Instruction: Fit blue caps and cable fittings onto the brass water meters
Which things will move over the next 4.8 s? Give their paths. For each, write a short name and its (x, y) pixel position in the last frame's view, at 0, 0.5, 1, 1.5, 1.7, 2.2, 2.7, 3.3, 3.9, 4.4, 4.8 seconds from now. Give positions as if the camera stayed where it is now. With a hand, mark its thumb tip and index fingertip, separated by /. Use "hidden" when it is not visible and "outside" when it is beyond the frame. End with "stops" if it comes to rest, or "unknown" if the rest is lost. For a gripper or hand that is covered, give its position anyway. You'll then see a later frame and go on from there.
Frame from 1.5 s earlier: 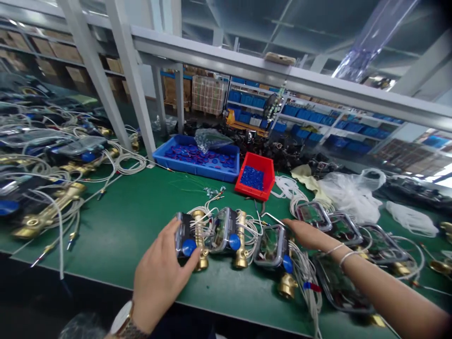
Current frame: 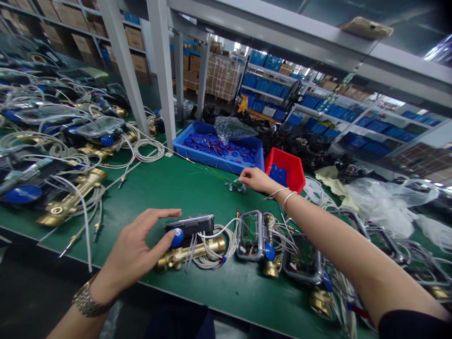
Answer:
small plastic seal with thin green wire: (237, 182) (204, 204) (198, 205) (203, 202) (199, 202) (204, 200) (202, 205) (201, 207) (209, 205) (217, 203) (234, 224)
left hand: (175, 232)/(178, 214) (194, 217)/(197, 206) (189, 214)/(189, 223) (183, 213)/(181, 218) (185, 218)/(186, 220) (189, 223)/(188, 220) (190, 223)/(188, 220) (190, 224)/(188, 221) (201, 226)/(207, 226) (200, 246)/(205, 249) (201, 238)/(203, 234)
right hand: (239, 180)/(241, 183) (207, 203)/(211, 206) (201, 204)/(201, 206) (204, 202)/(205, 204) (205, 201)/(199, 201) (206, 196)/(201, 199) (204, 201)/(199, 205) (203, 205)/(198, 209) (207, 204)/(197, 205) (216, 203)/(218, 202) (233, 229)/(230, 215)

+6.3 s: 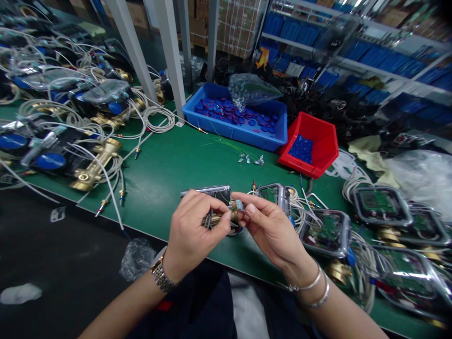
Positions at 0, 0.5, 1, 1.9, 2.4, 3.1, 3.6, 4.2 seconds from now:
small plastic seal with thin green wire: (239, 204) (237, 205) (236, 205) (219, 203) (219, 197) (219, 189) (220, 191) (215, 188)
left hand: (227, 210)/(225, 216) (225, 212)/(223, 218) (227, 212)/(230, 206) (211, 210)/(218, 202) (207, 203)/(216, 197) (215, 193)/(221, 190) (215, 192)/(220, 188) (214, 191)/(217, 192)
right hand: (244, 206)/(234, 197) (239, 209)/(233, 196) (237, 210)/(242, 183) (223, 206)/(222, 215) (223, 197)/(222, 204) (221, 188)/(220, 188) (224, 184)/(223, 194) (218, 192)/(216, 188)

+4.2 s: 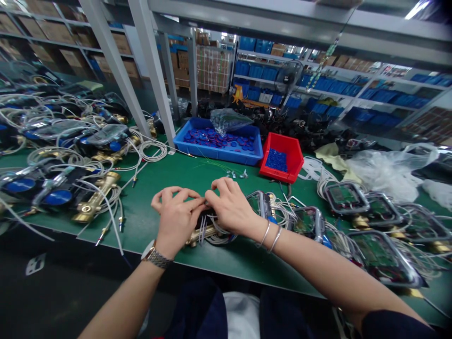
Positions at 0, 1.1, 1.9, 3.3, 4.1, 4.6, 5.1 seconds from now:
brass water meter with blue cap and white cables: (207, 224) (207, 219) (203, 220) (199, 216) stops
small plastic seal with thin green wire: hidden (205, 156) (191, 197) (185, 197) (217, 203) (216, 208) (215, 210)
left hand: (205, 202)/(208, 203) (199, 212)/(197, 199) (195, 221)/(184, 201) (188, 214)/(188, 217) (195, 219)/(195, 222) (204, 224)/(203, 228) (203, 224)/(203, 229)
right hand: (208, 203)/(207, 200) (205, 148)/(201, 146) (191, 194)/(190, 196) (188, 198)/(185, 193) (217, 197)/(217, 209) (220, 199)/(213, 216) (217, 206)/(213, 213)

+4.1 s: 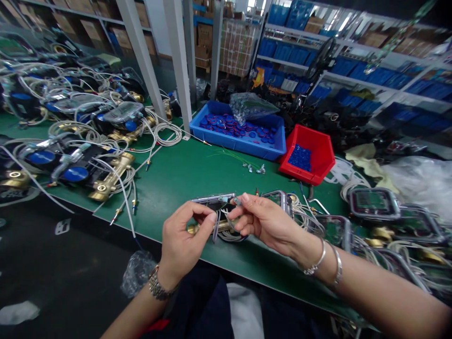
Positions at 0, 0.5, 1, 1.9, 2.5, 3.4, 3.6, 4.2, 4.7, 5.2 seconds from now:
small plastic seal with thin green wire: (238, 201) (236, 207) (235, 208) (235, 211) (239, 208) (244, 204) (246, 209) (241, 208) stops
left hand: (212, 215)/(211, 218) (221, 222)/(220, 226) (221, 222)/(220, 227) (219, 223)/(218, 228) (220, 223)/(219, 228) (213, 221)/(213, 228) (213, 221)/(214, 225) (223, 224)/(222, 230) stops
right hand: (238, 195)/(236, 207) (244, 198)/(232, 215) (238, 205)/(231, 211) (242, 201)/(229, 212) (241, 192)/(220, 186) (239, 212)/(233, 207) (247, 209)/(241, 209) (248, 202)/(234, 210) (245, 205)/(232, 213) (246, 205)/(234, 214)

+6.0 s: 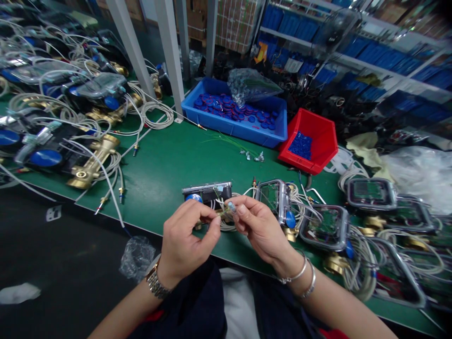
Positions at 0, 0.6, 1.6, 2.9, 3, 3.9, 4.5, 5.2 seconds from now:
brass water meter with blue cap and white cables: (210, 202) (210, 202) (210, 202) (210, 202) (210, 202) (202, 212) (182, 189) (157, 177)
brass water meter with blue cap and white cables: (277, 204) (277, 204) (277, 204) (277, 204) (277, 204) (277, 204) (277, 204) (252, 233)
small plastic seal with thin green wire: (231, 206) (212, 207) (195, 189) (199, 187) (197, 188) hidden hidden hidden
left hand: (216, 217)/(215, 224) (202, 214)/(215, 197) (190, 194)/(196, 188) (192, 190)/(195, 186) (194, 191)/(197, 189) (194, 187)/(195, 189) (176, 188)/(167, 170) (250, 234)/(256, 205)
right hand: (235, 204)/(227, 204) (206, 212)/(210, 209) (195, 189)/(196, 188) (200, 185)/(205, 191) (196, 190)/(199, 188) (200, 186)/(204, 188) (307, 195)/(286, 178) (265, 213)/(257, 198)

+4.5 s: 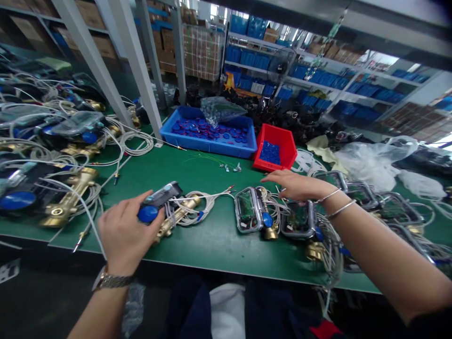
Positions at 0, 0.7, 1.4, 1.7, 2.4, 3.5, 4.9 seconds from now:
brass water meter with blue cap and white cables: (167, 208) (140, 201) stops
brass water meter with blue cap and white cables: (254, 212) (235, 236) (224, 234) (223, 239) (226, 239) (228, 234) (229, 238)
small plastic seal with thin green wire: hidden hidden (239, 168) (228, 196) (238, 197) (231, 201) hidden
left hand: (161, 208)/(151, 193) (233, 238)/(234, 210) (216, 220)/(229, 205) (210, 196)/(212, 193) (215, 213)/(214, 216) (235, 236)/(223, 213) (230, 225)/(230, 226)
right hand: (278, 194)/(260, 183) (246, 217)/(238, 205) (238, 169)/(238, 168) (228, 193)/(223, 189) (238, 197)/(240, 199) (231, 197)/(229, 201) (227, 209)/(220, 211)

